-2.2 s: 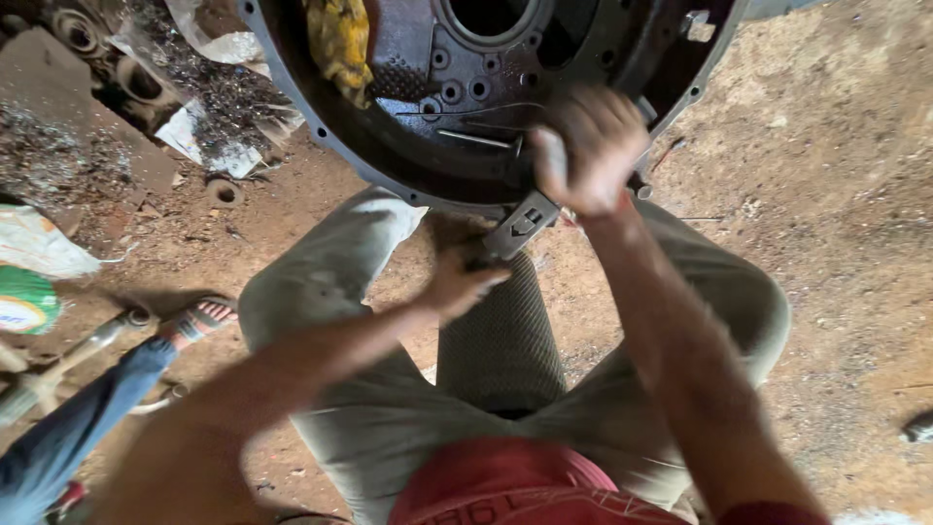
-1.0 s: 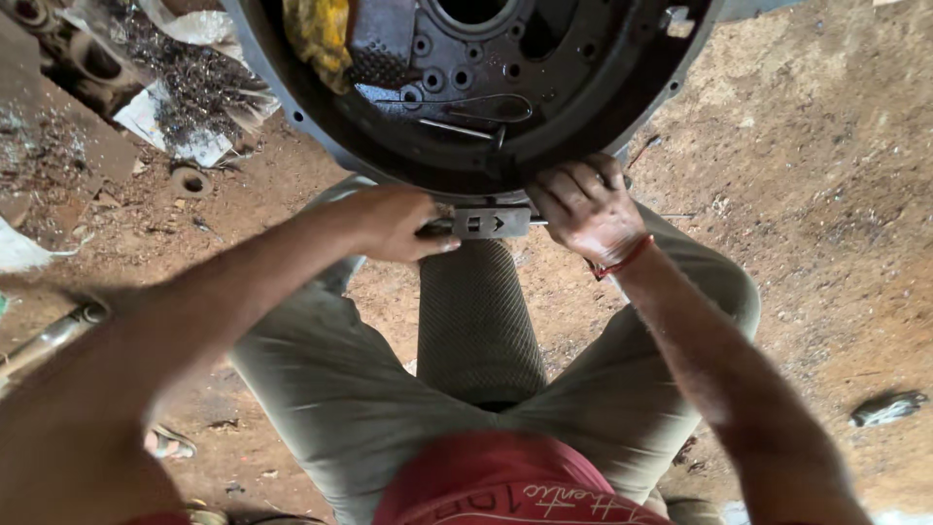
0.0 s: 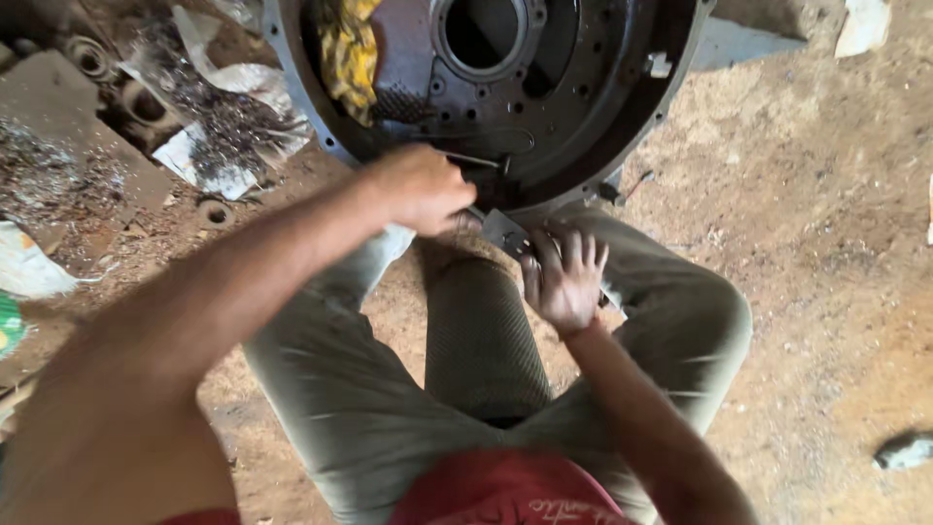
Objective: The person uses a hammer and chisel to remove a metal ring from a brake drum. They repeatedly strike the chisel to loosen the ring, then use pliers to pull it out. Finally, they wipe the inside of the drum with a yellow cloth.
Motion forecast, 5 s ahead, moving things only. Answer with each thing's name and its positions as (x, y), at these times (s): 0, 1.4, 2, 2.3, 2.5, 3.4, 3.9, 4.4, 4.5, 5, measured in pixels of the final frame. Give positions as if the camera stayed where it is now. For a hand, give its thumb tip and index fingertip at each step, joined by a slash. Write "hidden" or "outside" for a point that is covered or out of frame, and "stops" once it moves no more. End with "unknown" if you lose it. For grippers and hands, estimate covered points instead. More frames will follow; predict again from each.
long metal tap wrench with tap: (509, 236) (495, 246) (492, 234) (486, 260) (478, 275) (491, 295) (481, 231) (469, 226) (484, 233) (486, 244)
left hand: (468, 222)/(448, 199) (489, 292)/(488, 311) (448, 225)/(428, 203) (519, 291)/(519, 281) (557, 311)/(554, 290) (573, 348)/(568, 325) (475, 226)/(499, 205) (442, 281)/(440, 237) (497, 315)/(483, 259) (452, 256)/(463, 227)
right hand: (524, 254)/(532, 229) (483, 137)/(493, 123) (530, 224)/(534, 212) (381, 212)/(379, 182) (398, 224)/(391, 199) (448, 233)/(448, 234) (472, 309)/(470, 289) (499, 212)/(503, 205) (450, 193)/(465, 195) (505, 280)/(523, 286)

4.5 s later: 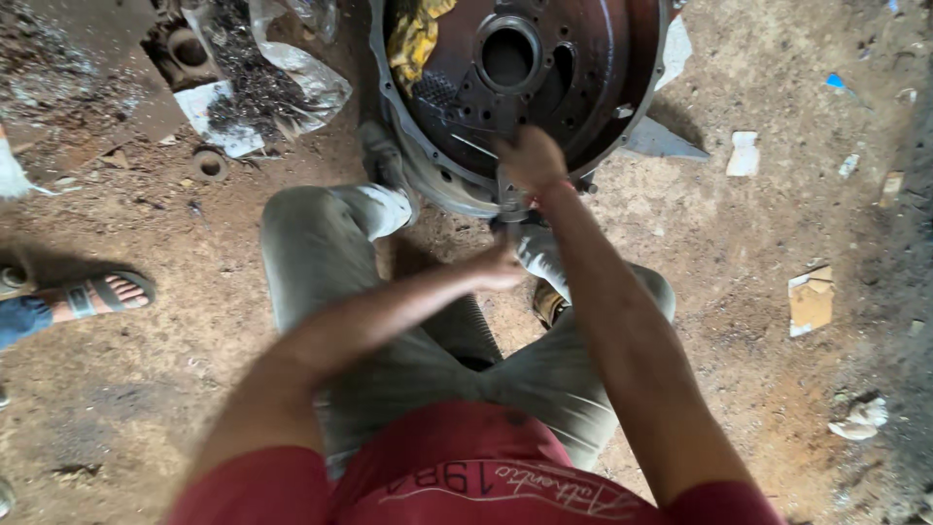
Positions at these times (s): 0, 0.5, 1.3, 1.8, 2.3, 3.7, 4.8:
long metal tap wrench with tap: (512, 194) (517, 196) (504, 192) (521, 179) (516, 179) (508, 154) (549, 160)
left hand: (511, 270)/(503, 222) (491, 196)/(505, 172) (501, 276)/(520, 237) (493, 197)/(508, 170) (507, 171)/(536, 147) (490, 193)/(493, 189) (526, 181)/(536, 139)
right hand: (492, 149)/(501, 158) (525, 235)/(537, 247) (480, 154)/(483, 153) (522, 204)/(522, 190) (534, 226)/(512, 205) (510, 182)/(512, 158) (561, 211)/(561, 190)

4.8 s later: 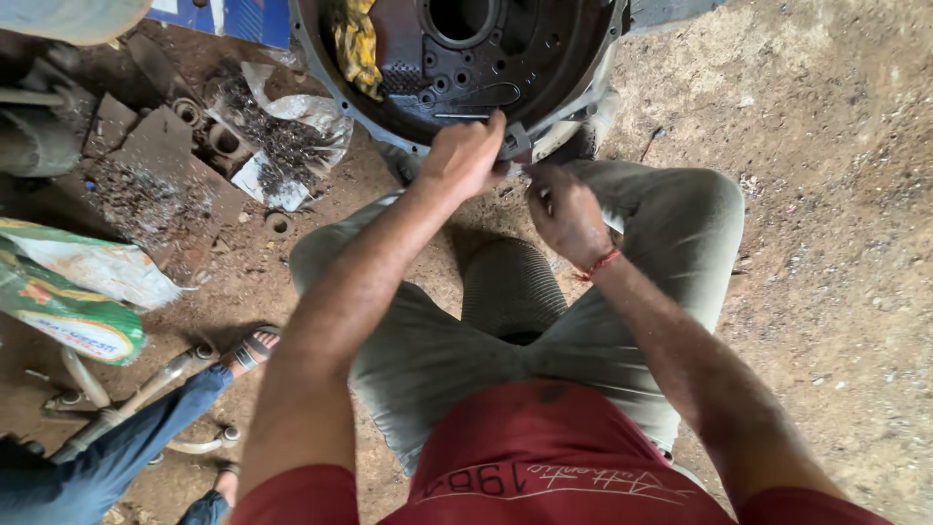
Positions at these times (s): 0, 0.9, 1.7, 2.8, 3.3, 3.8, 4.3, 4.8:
long metal tap wrench with tap: (510, 143) (504, 170) (505, 182) (513, 181) (516, 182) (503, 180) (504, 191) (504, 167)
left hand: (495, 173)/(489, 127) (484, 155)/(485, 139) (509, 185)/(525, 139) (525, 183)/(536, 137) (492, 178)/(519, 148) (497, 166)/(502, 154) (504, 169)/(466, 164) (516, 181)/(492, 160)
right hand: (535, 193)/(529, 170) (582, 147)/(585, 134) (624, 143)/(621, 142) (652, 121)/(629, 140) (640, 131)/(627, 143) (616, 139)/(606, 151) (628, 133)/(619, 132) (642, 124)/(640, 118)

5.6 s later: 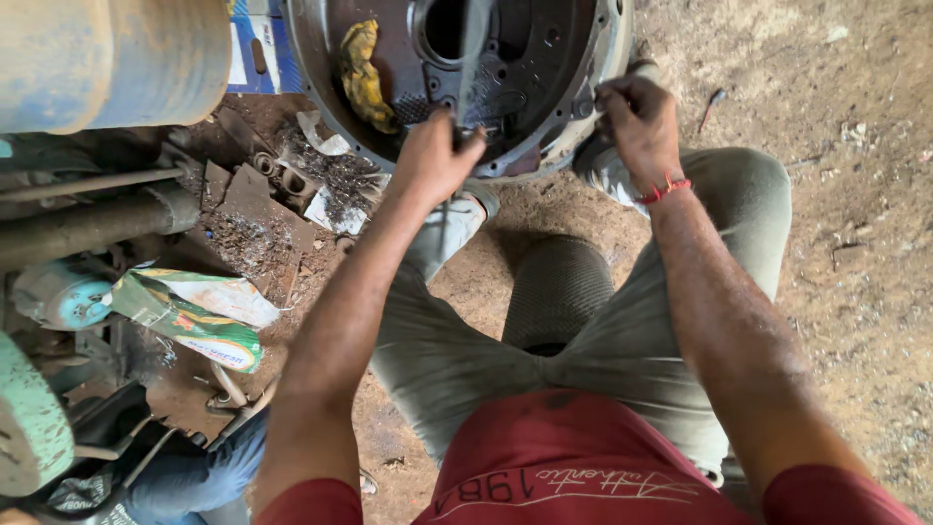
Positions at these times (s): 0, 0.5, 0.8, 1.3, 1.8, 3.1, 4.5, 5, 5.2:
long metal tap wrench with tap: (459, 139) (415, 203) (409, 238) (385, 238) (369, 247) (645, 328) outside outside outside
thin hooked metal wire: (489, 95) (489, 95) (489, 95) (495, 84) (497, 80) (798, 253) outside outside outside
left hand: (475, 144)/(459, 139) (440, 202)/(424, 188) (415, 221)/(409, 214) (376, 214)/(383, 213) (367, 227)/(365, 222) (729, 324)/(688, 305) outside outside outside
right hand: (605, 95)/(597, 93) (530, 118)/(529, 108) (466, 115)/(466, 108) (466, 90)/(461, 84) (469, 80)/(452, 62) outside outside outside outside

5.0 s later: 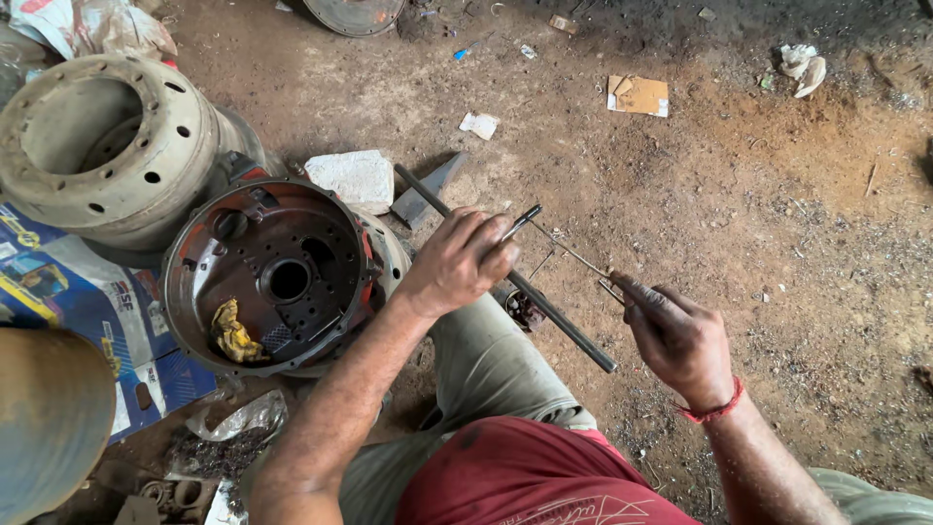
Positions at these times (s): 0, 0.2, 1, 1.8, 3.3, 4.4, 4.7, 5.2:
long metal tap wrench with tap: (488, 255) (486, 255) (446, 230) (464, 265) (451, 285) (477, 289) (504, 275) (517, 257)
thin hooked metal wire: (586, 264) (660, 258) (576, 263) (581, 284) (548, 278) (677, 192) (696, 190) (724, 186)
left hand: (511, 238)/(504, 241) (511, 255)/(502, 257) (478, 228)/(466, 224) (474, 237)/(465, 240) (455, 248)/(470, 252) (482, 251)/(489, 251) (528, 265)/(524, 265) (530, 229)/(539, 234)
right hand: (634, 307)/(624, 276) (668, 273)/(658, 249) (626, 301)/(616, 272) (608, 290)/(596, 256) (608, 311)/(596, 287) (704, 252)/(705, 238) (736, 279)/(733, 267) (707, 246)/(695, 223)

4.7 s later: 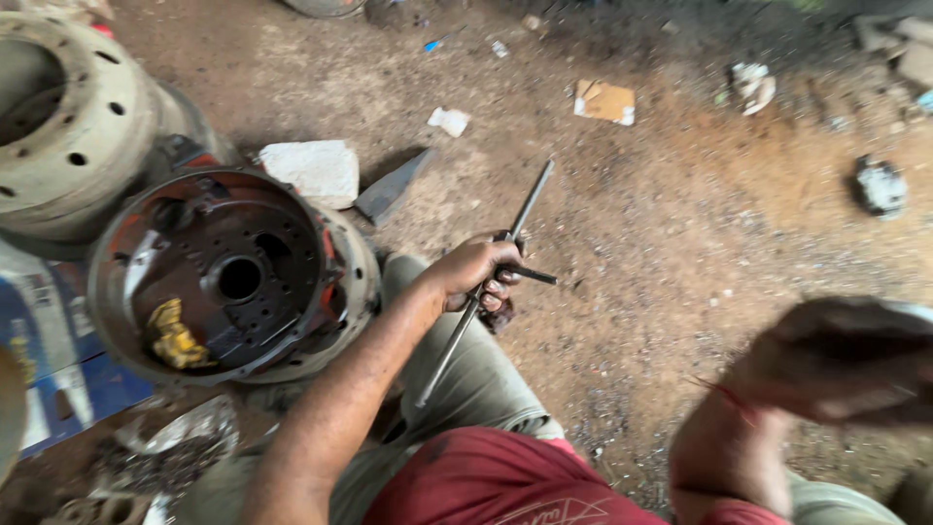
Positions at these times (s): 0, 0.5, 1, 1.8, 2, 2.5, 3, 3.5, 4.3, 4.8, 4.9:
long metal tap wrench with tap: (493, 268) (509, 251) (451, 248) (450, 260) (443, 261) (372, 258) outside outside (284, 327) (294, 316) (296, 320)
thin hooked metal wire: (698, 187) (719, 187) (562, 291) (565, 259) (573, 293) (575, 221) (352, 270) (307, 258) stops
left hand: (518, 258)/(513, 258) (522, 222)/(531, 227) (450, 249)/(471, 248) (486, 255)/(478, 255) (481, 266)/(476, 267) (402, 252)/(399, 243) outside (209, 511)/(201, 513) (299, 334)/(273, 323) (308, 325)/(290, 306) (308, 332)/(306, 305)
right hand: (728, 275)/(725, 262) (698, 241)/(686, 218) (593, 322)/(577, 300) (607, 300)/(593, 264) (611, 320)/(587, 285) (579, 252)/(568, 231) (350, 286)/(341, 281) (353, 369)/(350, 366) (360, 350)/(354, 353) (352, 356)/(346, 360) (350, 359)/(343, 361)

